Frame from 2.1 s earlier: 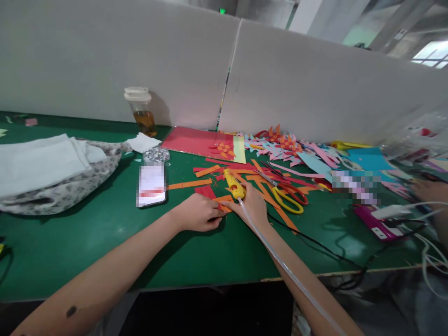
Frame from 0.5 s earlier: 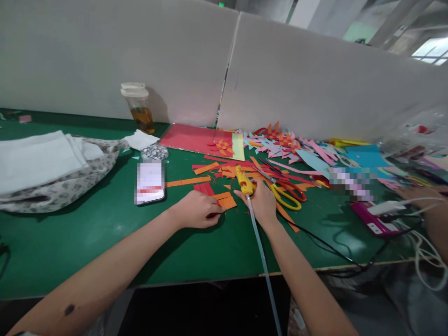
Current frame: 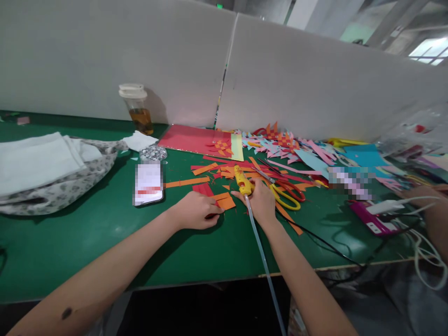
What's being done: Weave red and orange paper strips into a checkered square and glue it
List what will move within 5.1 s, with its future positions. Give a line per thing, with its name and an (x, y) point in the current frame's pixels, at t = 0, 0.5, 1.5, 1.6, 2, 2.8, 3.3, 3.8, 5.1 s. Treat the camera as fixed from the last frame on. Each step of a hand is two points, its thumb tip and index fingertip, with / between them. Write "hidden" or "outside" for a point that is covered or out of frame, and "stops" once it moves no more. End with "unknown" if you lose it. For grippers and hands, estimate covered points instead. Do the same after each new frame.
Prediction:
yellow hot glue gun: (243, 182) (241, 182) (252, 177) (254, 177) (254, 179) (251, 179) (250, 184) (257, 179) (244, 191)
left hand: (216, 215)/(222, 214) (216, 215)/(222, 214) (218, 199)/(211, 194) (219, 203)/(209, 195) (217, 200)/(209, 197) (220, 200)/(208, 196) (222, 187)/(219, 182) (183, 162)/(182, 160) (210, 194)/(208, 197)
right hand: (235, 189)/(249, 182) (244, 190)/(247, 183) (249, 183)/(254, 180) (247, 180)/(252, 180) (247, 186)/(248, 187) (247, 189)/(248, 192) (245, 192)/(244, 194) (249, 188)/(250, 190) (244, 198)/(247, 198)

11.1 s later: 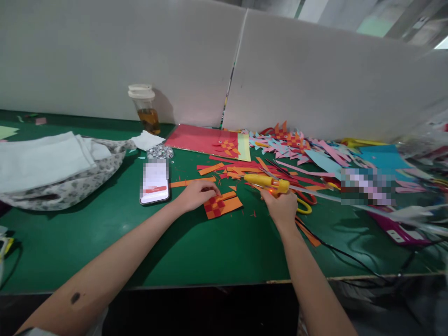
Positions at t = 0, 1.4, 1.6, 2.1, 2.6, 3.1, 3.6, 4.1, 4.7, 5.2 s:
yellow hot glue gun: (268, 183) (273, 181) (274, 181) (274, 181) (274, 180) (274, 181) (261, 194) (261, 191) (268, 186) (268, 186)
red and orange woven paper square: (218, 203) (222, 203) (222, 204) (222, 203) (219, 202) (220, 209) (222, 214) (223, 214) (223, 211) (223, 211)
left hand: (214, 193)/(220, 197) (222, 206)/(223, 203) (221, 207)/(226, 201) (222, 207)/(224, 202) (212, 187)/(210, 182) (215, 196)/(208, 190) (219, 195)/(216, 193) (220, 199)/(221, 192) (219, 191)/(219, 189) (221, 209)/(220, 196)
right hand: (263, 190)/(266, 196) (266, 187)/(268, 190) (266, 187)/(268, 190) (267, 187)/(269, 189) (266, 187)/(270, 190) (265, 187)/(268, 190) (255, 200)/(258, 199) (258, 197)/(258, 196) (263, 193)/(268, 199) (264, 192)/(267, 198)

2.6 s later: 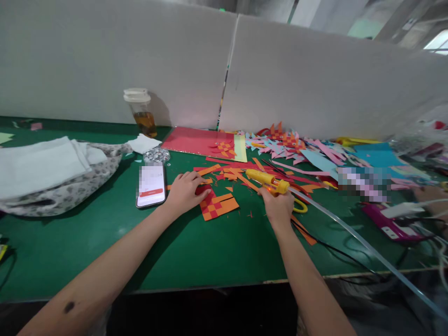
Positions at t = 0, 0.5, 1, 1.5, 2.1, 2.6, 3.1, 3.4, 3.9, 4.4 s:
yellow hot glue gun: (269, 180) (269, 181) (256, 194) (256, 191) (263, 186) (263, 186) (252, 193) (246, 197) stops
red and orange woven paper square: (215, 203) (216, 210) (218, 215) stops
left hand: (208, 189)/(206, 183) (211, 198)/(204, 191) (215, 196)/(212, 195) (216, 200)/(216, 193) (214, 192)/(214, 190) (217, 210)/(215, 197) (215, 213)/(212, 211) (212, 212)/(210, 215) stops
right hand: (261, 187)/(265, 191) (260, 188)/(264, 190) (250, 200)/(252, 200) (253, 198)/(253, 197) (258, 193)/(263, 199) (258, 192)/(262, 198) unknown

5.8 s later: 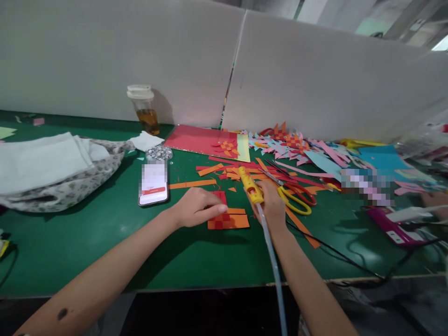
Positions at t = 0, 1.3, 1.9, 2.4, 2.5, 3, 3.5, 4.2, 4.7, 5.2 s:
yellow hot glue gun: (251, 187) (250, 183) (250, 183) (247, 185) (250, 185) (259, 189) (252, 196) (250, 200) (252, 196) (252, 186)
right hand: (253, 193)/(253, 185) (252, 194)/(255, 180) (251, 193)/(255, 180) (250, 195)/(252, 182) (251, 195)/(253, 184) (249, 195)/(253, 196) (251, 206)/(254, 207) (251, 209)/(254, 211) (250, 202)/(253, 203) (252, 192)/(255, 185)

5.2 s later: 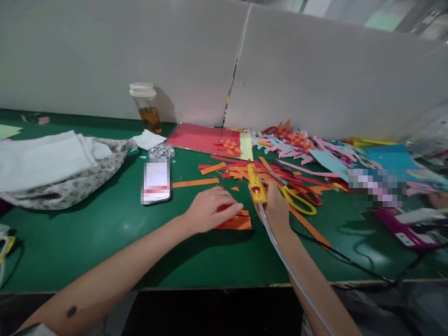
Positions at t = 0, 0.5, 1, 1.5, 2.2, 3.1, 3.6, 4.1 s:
yellow hot glue gun: (256, 185) (251, 184) (250, 183) (262, 182) (265, 190) (256, 197) (252, 201) (251, 202)
left hand: (241, 206)/(237, 214) (252, 217)/(247, 231) (249, 210)/(239, 228) (235, 198)/(238, 206) (227, 216)/(216, 210) (227, 219)/(210, 209) stops
right hand: (256, 191)/(259, 184) (258, 192)/(259, 181) (256, 193)/(258, 180) (257, 190)/(262, 185) (262, 200)/(260, 200) unknown

